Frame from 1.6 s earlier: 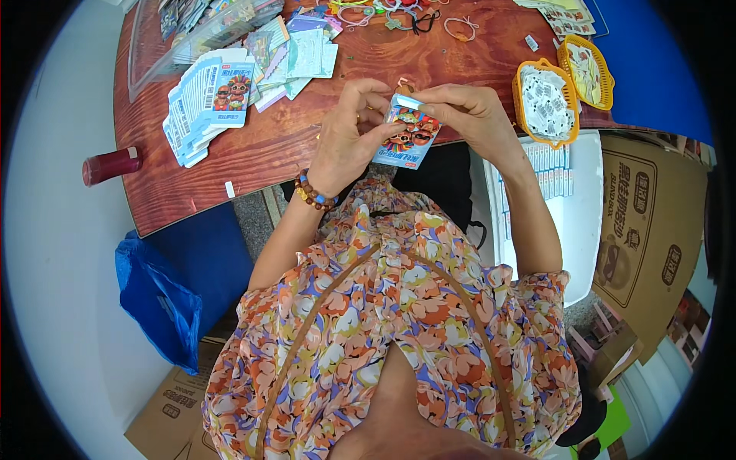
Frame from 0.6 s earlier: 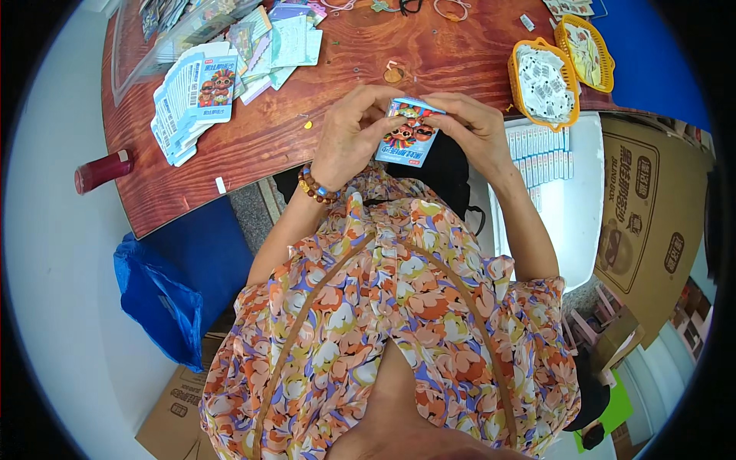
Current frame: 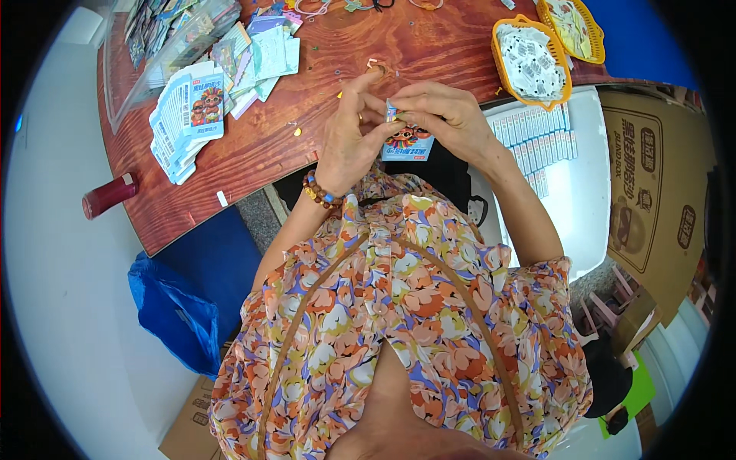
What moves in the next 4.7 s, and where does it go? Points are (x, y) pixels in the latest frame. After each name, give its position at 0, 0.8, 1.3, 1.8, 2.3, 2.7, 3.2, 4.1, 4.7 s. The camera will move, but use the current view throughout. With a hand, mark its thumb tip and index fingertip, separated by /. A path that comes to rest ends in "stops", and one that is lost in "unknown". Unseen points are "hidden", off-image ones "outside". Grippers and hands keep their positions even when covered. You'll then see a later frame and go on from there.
blue cartoon card box: (408, 131) (544, 170) (539, 174) hidden hidden hidden hidden hidden hidden
blue cartoon card box: (206, 106) (206, 106) (206, 106) (202, 100) (204, 99) (284, 123) (301, 92) (332, 117) (342, 131)
left hand: (398, 124)/(376, 75) (439, 160)/(444, 126) (362, 144)/(363, 115) (222, 96)/(187, 88) (207, 102)/(179, 103) (288, 112)/(261, 89) (334, 109)/(286, 77) (330, 120)/(311, 77) (343, 133)/(319, 88)
right hand: (408, 117)/(395, 100) (548, 165)/(550, 157) (543, 174)/(544, 164) (580, 164)/(586, 157) (521, 72)/(518, 48) (311, 74)/(300, 67) (355, 56)/(350, 39) (360, 80)/(350, 74) (358, 73)/(347, 73)

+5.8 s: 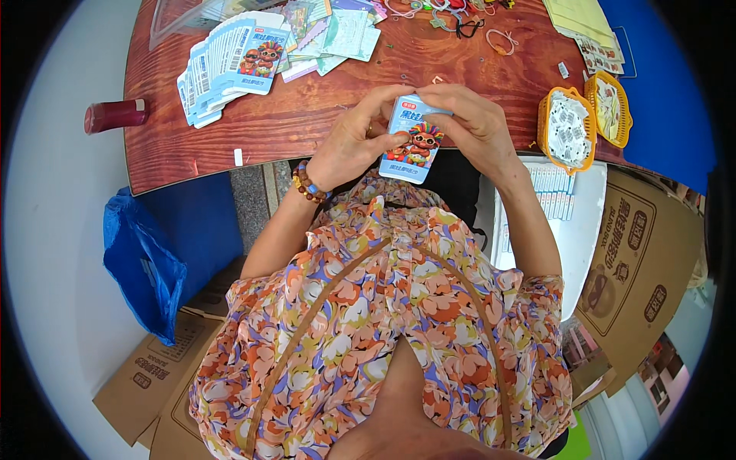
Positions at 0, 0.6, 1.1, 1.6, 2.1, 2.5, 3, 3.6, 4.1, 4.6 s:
blue cartoon card box: (414, 139) (412, 142) (407, 136) (413, 133) (415, 99) (314, 99) (322, 98) (358, 79) (377, 74) (380, 79)
pale green card: (346, 31) (346, 31) (346, 31) (346, 31) (346, 31) (346, 31) (353, 41) (417, 38) hidden hidden
left hand: (406, 140)/(410, 90) (405, 141)/(404, 81) (401, 135)/(400, 89) (405, 136)/(397, 90) (365, 109)/(355, 73) (346, 119)/(288, 81) (350, 126)/(302, 82) (368, 108)/(333, 61) (377, 104)/(347, 48) (381, 111)/(349, 60)
right hand: (434, 119)/(423, 99) (427, 115)/(413, 99) (428, 111)/(418, 97) (435, 106)/(421, 89) (430, 88)/(420, 78) (347, 87)/(343, 85) (367, 33)/(381, 15) (453, 51)/(457, 32) (409, 82)/(405, 62) (448, 32)/(452, 27)

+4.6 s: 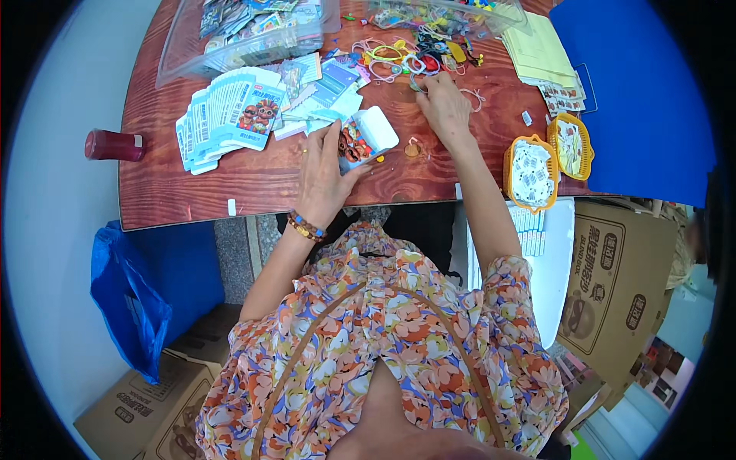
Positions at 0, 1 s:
gray-green pendant on a cord: (417, 84) (438, 126)
left hand: (362, 169)/(336, 121) (376, 161)/(350, 112)
right hand: (422, 92)/(426, 87) (437, 110)/(428, 103)

